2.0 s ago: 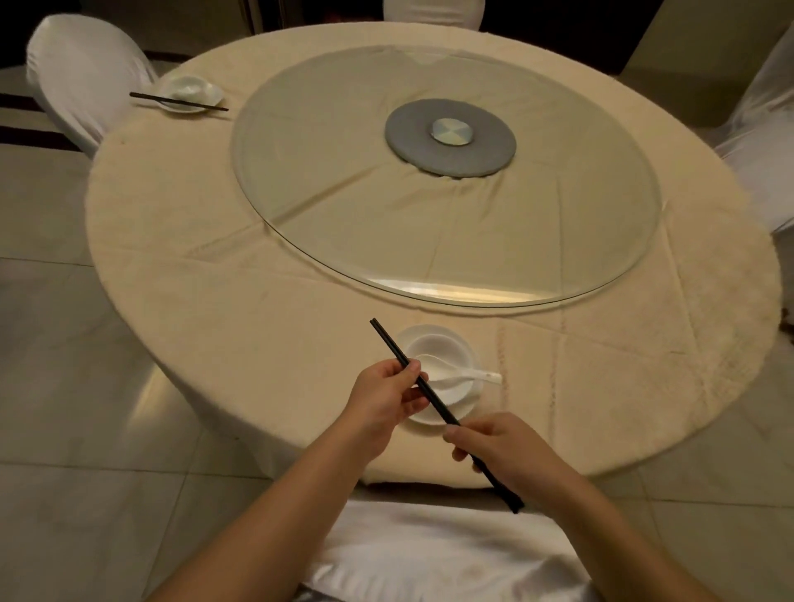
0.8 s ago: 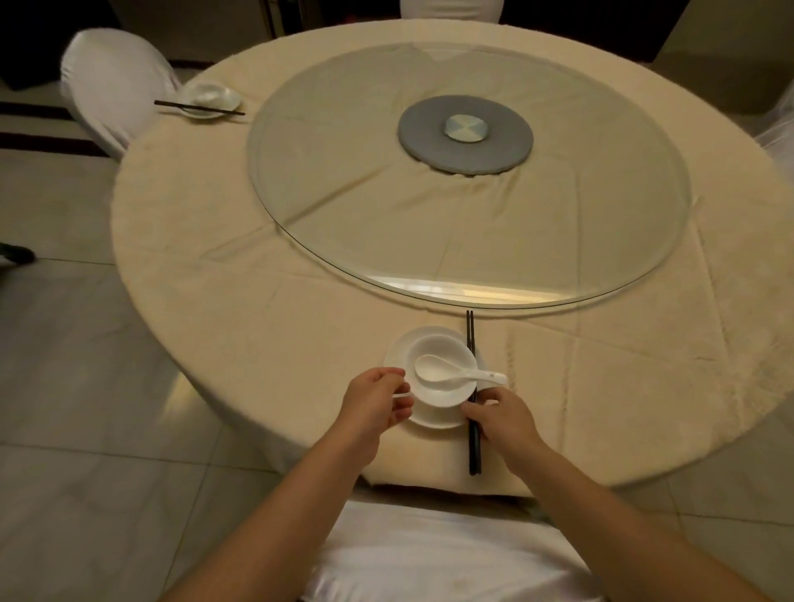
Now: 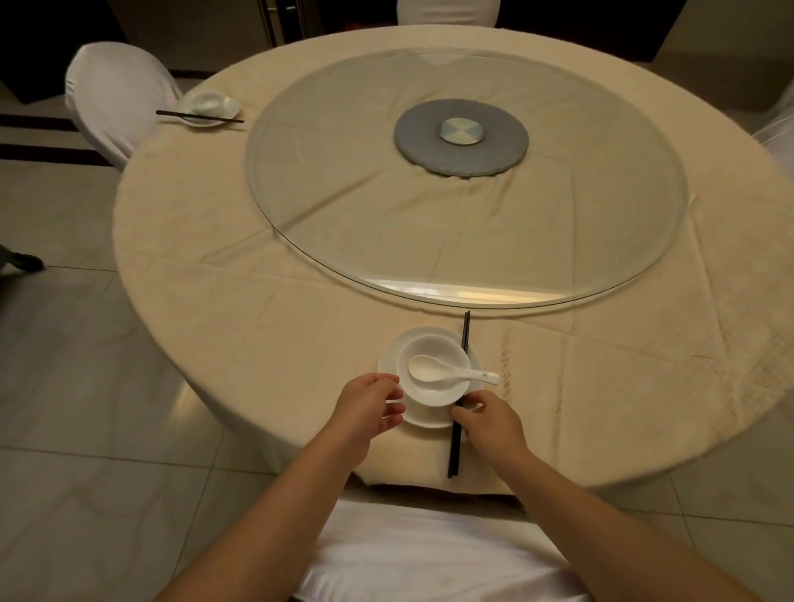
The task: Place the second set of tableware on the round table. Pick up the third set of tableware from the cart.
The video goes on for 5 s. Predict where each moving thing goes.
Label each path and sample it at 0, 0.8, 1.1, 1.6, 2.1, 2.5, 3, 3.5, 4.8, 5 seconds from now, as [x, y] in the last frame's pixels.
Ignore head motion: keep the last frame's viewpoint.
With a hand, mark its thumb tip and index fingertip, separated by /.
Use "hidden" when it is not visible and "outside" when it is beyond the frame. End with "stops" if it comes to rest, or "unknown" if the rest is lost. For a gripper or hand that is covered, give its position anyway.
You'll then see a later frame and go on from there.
left hand: [392, 384]/[400, 379] [378, 384]/[385, 379] [318, 364]/[317, 354] outside outside outside outside outside outside outside
right hand: [454, 406]/[458, 402] [481, 408]/[484, 433] [426, 390]/[422, 420] outside outside outside outside outside outside outside

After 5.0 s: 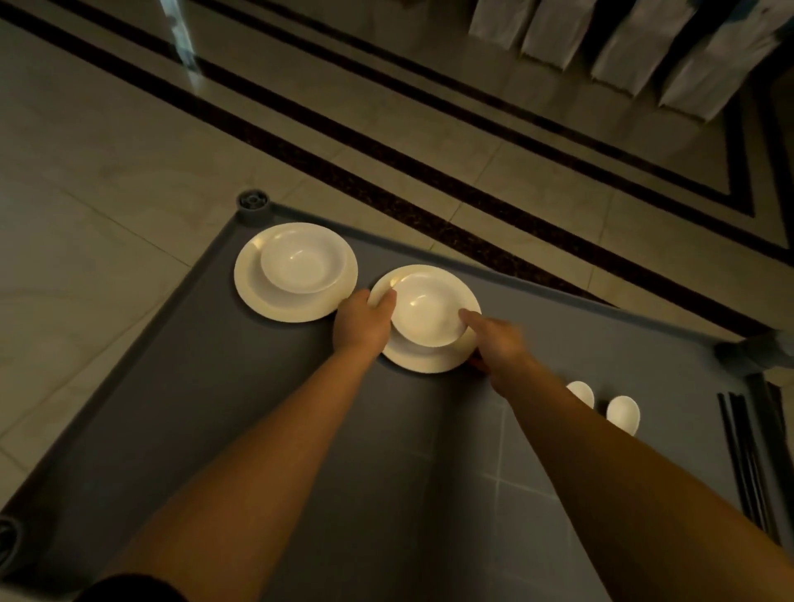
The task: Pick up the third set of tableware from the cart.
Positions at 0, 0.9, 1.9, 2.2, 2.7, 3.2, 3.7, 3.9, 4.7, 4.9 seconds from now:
white plate: [424, 320] [472, 455] [457, 447] [461, 451] [478, 463] [475, 463] [469, 464] [467, 465] [479, 507] [453, 537]
small white bowl: [427, 309] [482, 456] [463, 446] [467, 450] [486, 466] [486, 464] [504, 472] [494, 477] [501, 508] [474, 538]
white ceramic spoon: [581, 397] [569, 409] [765, 486] [706, 467] [713, 456] [556, 428] [558, 431] [551, 431] [524, 427] [495, 425]
pair of black chopsticks: [738, 462] [738, 462] [739, 499] [722, 491] [715, 487] [554, 460] [547, 461] [542, 464] [528, 462] [499, 464]
left hand: [390, 291]/[382, 308] [437, 437]/[429, 432] [422, 433]/[400, 409] [429, 437]/[407, 413] [436, 438]/[441, 445] [441, 436]/[431, 440] [454, 436]/[425, 410] [470, 463]/[415, 410] [462, 495]/[425, 461] [429, 531]/[386, 508]
right hand: [460, 312]/[470, 322] [567, 441]/[568, 454] [773, 526]/[778, 528] [744, 524]/[749, 526] [730, 507]/[724, 507] [528, 456]/[542, 469] [501, 458]/[526, 464] [494, 458]/[518, 462] [512, 474]/[524, 473] [483, 490]/[505, 486]

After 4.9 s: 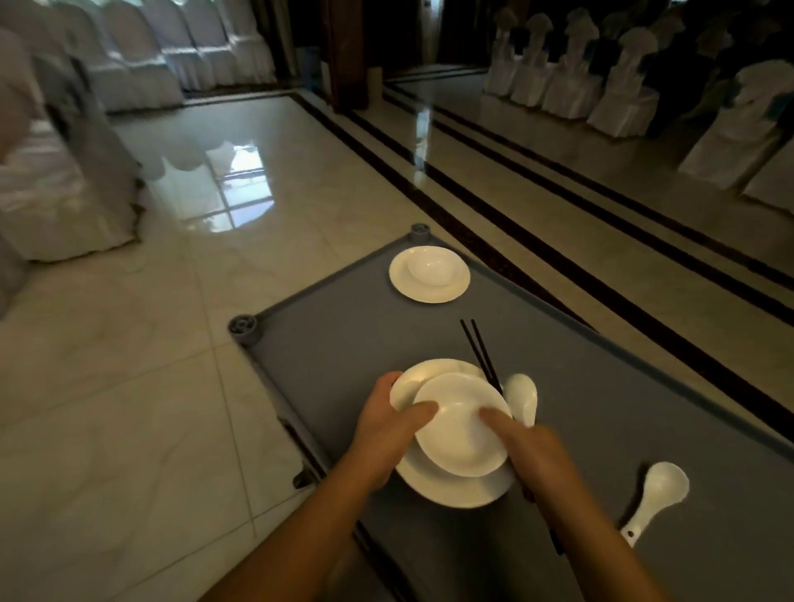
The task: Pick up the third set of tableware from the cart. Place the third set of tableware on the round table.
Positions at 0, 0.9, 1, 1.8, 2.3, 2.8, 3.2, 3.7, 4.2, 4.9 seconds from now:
white plate: [450, 434] outside outside outside outside outside hidden hidden hidden hidden
small white bowl: [462, 425] outside outside outside outside outside hidden hidden hidden hidden
white ceramic spoon: [521, 408] outside outside outside outside outside hidden hidden hidden hidden
pair of black chopsticks: [511, 432] outside outside outside outside outside hidden hidden hidden hidden
left hand: [435, 403]/[416, 376] outside outside outside outside outside unknown
right hand: [482, 409]/[502, 425] outside outside outside outside outside unknown

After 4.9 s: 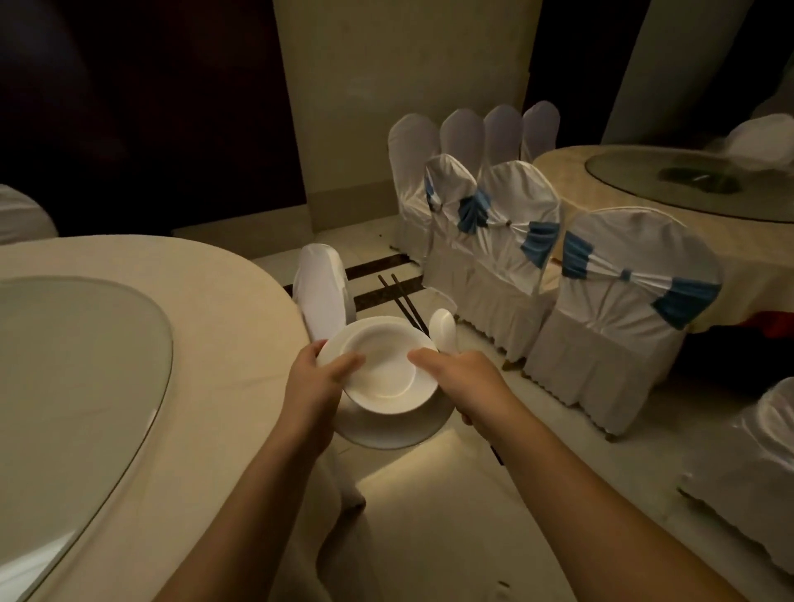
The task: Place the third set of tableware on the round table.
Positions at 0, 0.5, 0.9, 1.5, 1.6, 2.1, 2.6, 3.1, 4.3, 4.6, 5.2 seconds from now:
white plate: [385, 384] [334, 270] [272, 271] [252, 310] [251, 313] [248, 327] stops
small white bowl: [388, 367] [331, 267] [268, 272] [247, 318] [247, 322] [245, 337] [248, 315] stops
white ceramic spoon: [444, 338] [355, 231] [278, 238] [232, 296] [231, 301] [227, 315] [241, 278] [270, 288] [246, 312] [248, 302] [248, 302]
pair of black chopsticks: [447, 369] [363, 247] [288, 248] [245, 299] [244, 304] [241, 315] [258, 282] [284, 292] [284, 308] [276, 294] [256, 274]
left hand: [362, 348]/[340, 337] [308, 261]/[286, 263] [250, 271]/[230, 275] [241, 320]/[230, 330] [243, 323]/[233, 334] [237, 338]/[235, 357] [235, 305]/[237, 312] [266, 299]/[268, 297] [268, 313]/[270, 310] [260, 303]/[261, 302] [250, 290]/[248, 291]
right hand: [414, 349]/[426, 367] [340, 242]/[349, 256] [269, 249]/[283, 261] [237, 301]/[249, 306] [237, 304]/[248, 311] [234, 318]/[240, 320] [254, 279]/[263, 288] [277, 287]/[292, 294] [249, 294]/[231, 301] [291, 276]/[299, 278] [280, 278]/[286, 281]

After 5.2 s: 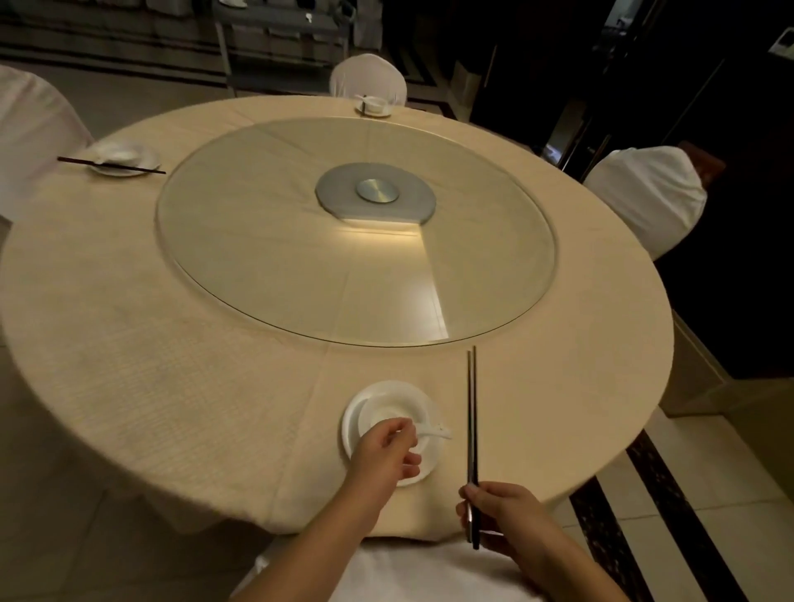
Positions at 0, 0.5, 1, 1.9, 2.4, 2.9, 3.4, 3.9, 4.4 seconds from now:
pair of black chopsticks: [473, 447] [418, 451] [421, 448] [420, 440] [421, 439] [422, 437] [419, 444] stops
left hand: [409, 427]/[414, 424] [353, 461]/[341, 450] [364, 478]/[358, 468] [368, 480]/[360, 466] [370, 477]/[361, 463] [370, 477]/[361, 464] [365, 479]/[358, 467] [359, 466]/[352, 464] [360, 474]/[354, 470]
right hand: [463, 494]/[457, 506] [420, 491]/[426, 507] [413, 497]/[431, 502] [418, 490]/[434, 500] [423, 498]/[432, 506] [422, 482]/[444, 498] [449, 433]/[457, 424] [460, 469]/[465, 479] [444, 498]/[454, 507]

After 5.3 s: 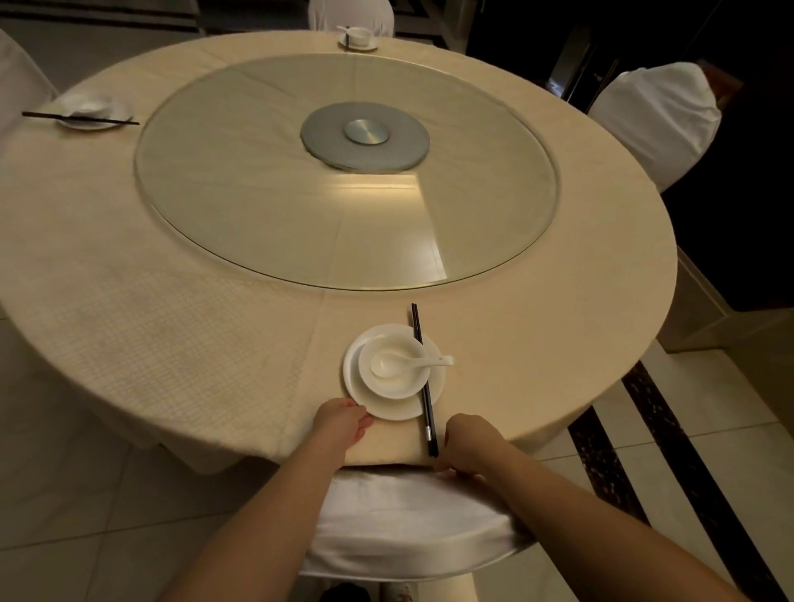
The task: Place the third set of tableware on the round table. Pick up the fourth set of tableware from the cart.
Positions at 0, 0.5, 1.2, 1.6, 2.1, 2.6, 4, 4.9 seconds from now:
left hand: [362, 413]/[356, 406] [358, 415]/[362, 415] [111, 440]/[115, 433] outside unknown
right hand: [437, 464]/[451, 457] [447, 460]/[458, 458] [325, 420]/[337, 431] outside outside outside outside outside

